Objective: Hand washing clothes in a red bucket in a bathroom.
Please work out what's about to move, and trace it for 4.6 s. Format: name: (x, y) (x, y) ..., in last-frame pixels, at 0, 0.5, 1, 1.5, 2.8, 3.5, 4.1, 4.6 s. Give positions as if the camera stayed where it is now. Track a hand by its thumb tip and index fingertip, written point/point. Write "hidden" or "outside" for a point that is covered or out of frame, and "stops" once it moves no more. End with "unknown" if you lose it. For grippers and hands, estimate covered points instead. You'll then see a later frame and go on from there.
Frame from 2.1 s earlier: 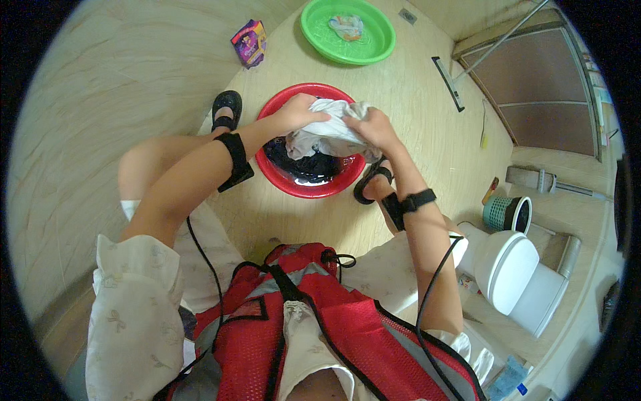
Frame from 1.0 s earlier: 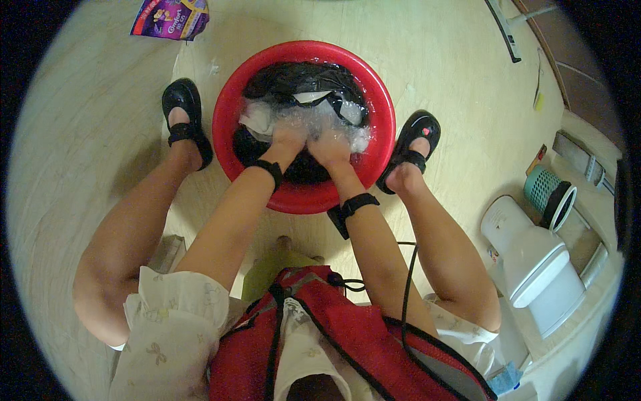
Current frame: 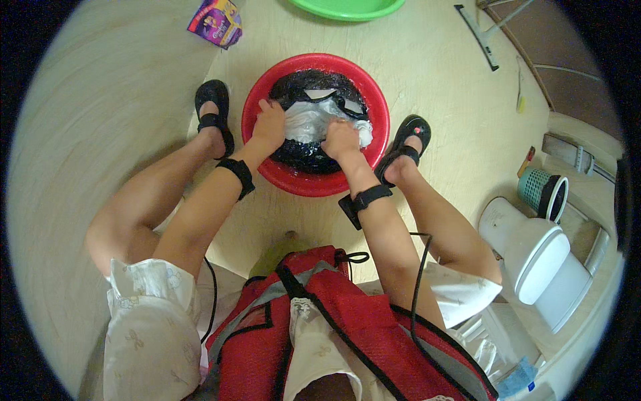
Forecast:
white garment: (314, 122) (323, 123) (350, 98) (349, 112) (354, 99) (347, 95) (334, 78) (333, 90)
left hand: (278, 120)/(278, 111) (319, 75)/(314, 28) (340, 20)/(358, 27) (368, 42)/(385, 65) (356, 24)/(376, 41) (375, 14)/(404, 43) (323, 49)/(330, 57) (347, 48)/(369, 64)
right hand: (332, 137)/(337, 124) (311, 86)/(308, 80) (391, 44)/(389, 50) (380, 29)/(368, 67) (404, 25)/(395, 62) (385, 35)/(380, 62) (384, 53)/(368, 38) (303, 77)/(332, 77)

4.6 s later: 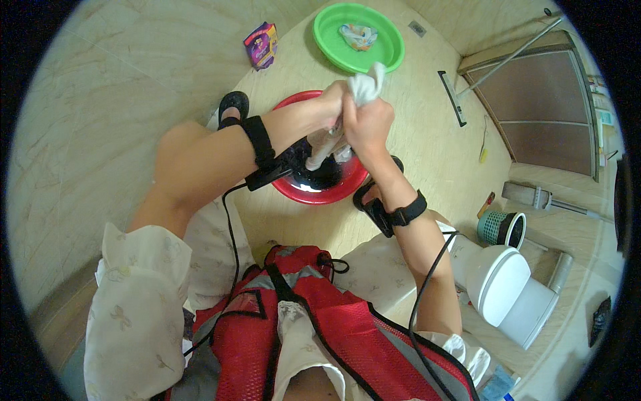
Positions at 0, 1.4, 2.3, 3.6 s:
white garment: (351, 108) (319, 153) (326, 152) (358, 135)
left hand: (363, 86)/(373, 98) (314, 156)/(311, 156) (317, 139)/(311, 142) (338, 106)/(361, 118)
right hand: (341, 93)/(353, 100) (324, 157)/(331, 147) (319, 175)/(331, 158) (377, 136)/(365, 119)

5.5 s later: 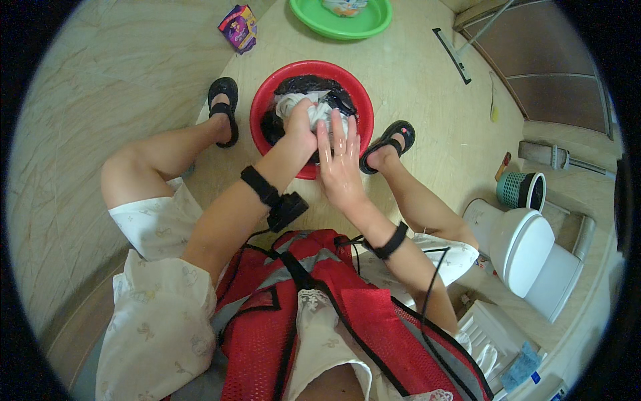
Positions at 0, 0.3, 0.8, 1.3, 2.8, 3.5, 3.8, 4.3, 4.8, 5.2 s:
white garment: (312, 110) (306, 113) (314, 115) (323, 122) (315, 120) (318, 114) (316, 120) (308, 107) (316, 127) (311, 138)
left hand: (309, 102)/(317, 100) (318, 109)/(317, 104) (317, 112)/(326, 104) (325, 121)/(334, 122) (306, 122)/(302, 110) (334, 121)/(334, 125) (322, 131)/(333, 129) (322, 118)/(326, 115) (328, 143)/(332, 143) (324, 155)/(332, 145)
right hand: (327, 159)/(327, 119) (325, 128)/(332, 114) (304, 151)/(302, 133) (308, 161)/(301, 150) (312, 122)/(312, 115) (338, 114)/(346, 98) (331, 96)/(338, 81) (353, 105)/(350, 79) (350, 95)/(331, 81) (324, 106)/(321, 108)

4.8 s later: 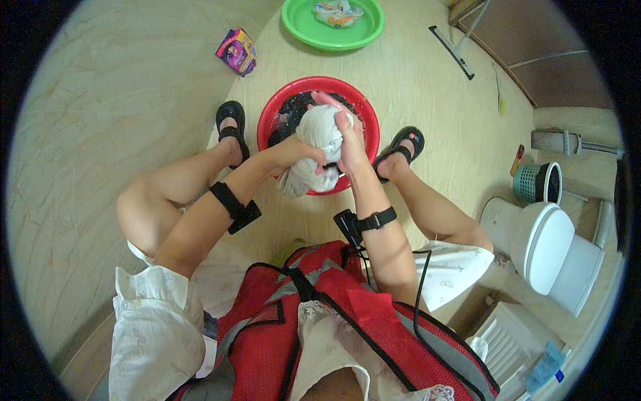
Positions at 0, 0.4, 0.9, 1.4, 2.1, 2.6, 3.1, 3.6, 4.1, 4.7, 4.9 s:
white garment: (316, 143) (313, 154) (310, 158) (320, 92) (333, 25) stops
black garment with pale lining: (306, 102) (306, 102) (306, 102) (306, 102) (306, 102) (318, 94) (323, 114) (317, 142) (252, 375) (312, 133) (309, 141)
left hand: (324, 161)/(328, 159) (324, 172)/(332, 160) (318, 167)/(316, 157) (316, 72)/(327, 84) (300, 34)/(298, 45) (307, 145)/(308, 127) (305, 158)/(312, 129) (332, 106)/(338, 99) (335, 65)/(337, 59) (309, 121)/(308, 120) (302, 153)/(302, 142)
right hand: (338, 110)/(320, 97) (318, 123)/(317, 125) (319, 129)/(326, 137) (347, 70)/(338, 70) (381, 28)/(378, 33) (331, 131)/(336, 107) (326, 153)/(326, 150) (352, 102)/(346, 101) (356, 70)/(363, 48) (324, 132)/(332, 127) (323, 157)/(338, 135)

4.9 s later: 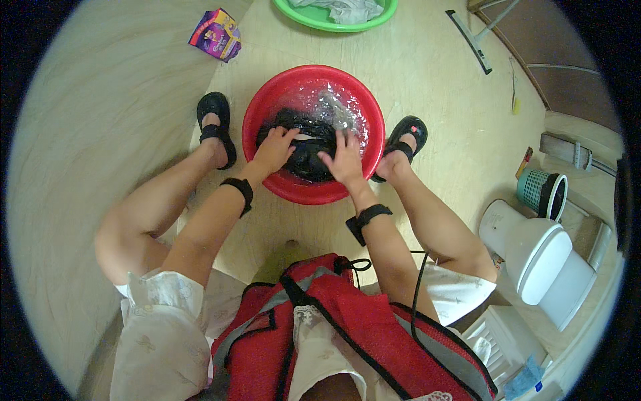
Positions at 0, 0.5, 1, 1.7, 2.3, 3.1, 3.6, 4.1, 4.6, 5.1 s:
small grey cloth: (339, 112) (339, 112) (339, 112) (347, 123) (340, 118) (323, 110) (330, 108) (336, 124) (329, 122) (339, 110)
left hand: (300, 151)/(300, 137) (303, 156)/(305, 132) (303, 149)/(306, 133) (304, 153)/(306, 133) (328, 100)/(342, 110) (315, 110)/(312, 96) (317, 93)/(319, 97) (330, 105)/(337, 113) (318, 119)/(317, 111) (312, 81)/(348, 89)
right hand: (323, 156)/(341, 132) (318, 139)/(331, 117) (319, 128)/(333, 120) (339, 134)/(347, 133) (356, 98)/(353, 110) (328, 125)/(343, 106) (347, 105)/(339, 112) (349, 112)/(353, 119) (337, 133)/(340, 124) (345, 117)/(340, 106)

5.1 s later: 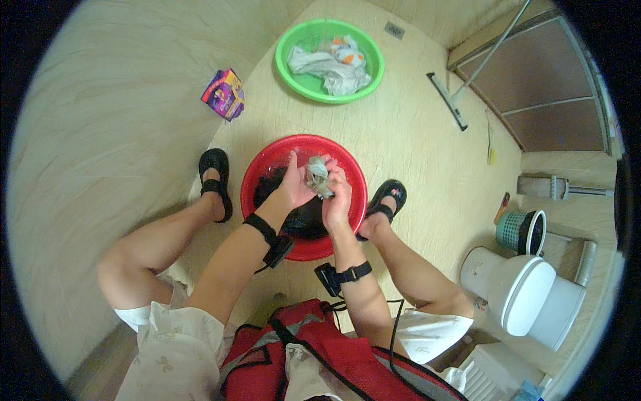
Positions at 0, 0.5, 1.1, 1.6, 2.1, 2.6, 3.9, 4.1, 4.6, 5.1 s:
black garment with pale lining: (301, 213) (301, 213) (301, 213) (301, 213) (301, 213) (293, 203) (292, 195) (296, 196) (305, 187) (298, 193)
small grey cloth: (319, 175) (313, 182) hidden hidden (327, 161) (320, 76) hidden hidden hidden hidden
left hand: (295, 148)/(326, 156) (306, 169)/(321, 175) (309, 184)/(302, 200) (316, 206)/(299, 214) (296, 178)/(281, 169) (279, 226)/(286, 202) (282, 196)/(279, 190) (285, 185)/(285, 183) (282, 165)/(284, 161) (289, 206)/(292, 185)
right hand: (324, 182)/(319, 172) (297, 221)/(292, 182) (293, 215)/(308, 198) (292, 236)/(294, 219) (308, 178)/(315, 167) (298, 223)/(299, 200) (316, 214)/(316, 202) (337, 201)/(332, 190) (352, 188)/(339, 173) (305, 213)/(317, 189)

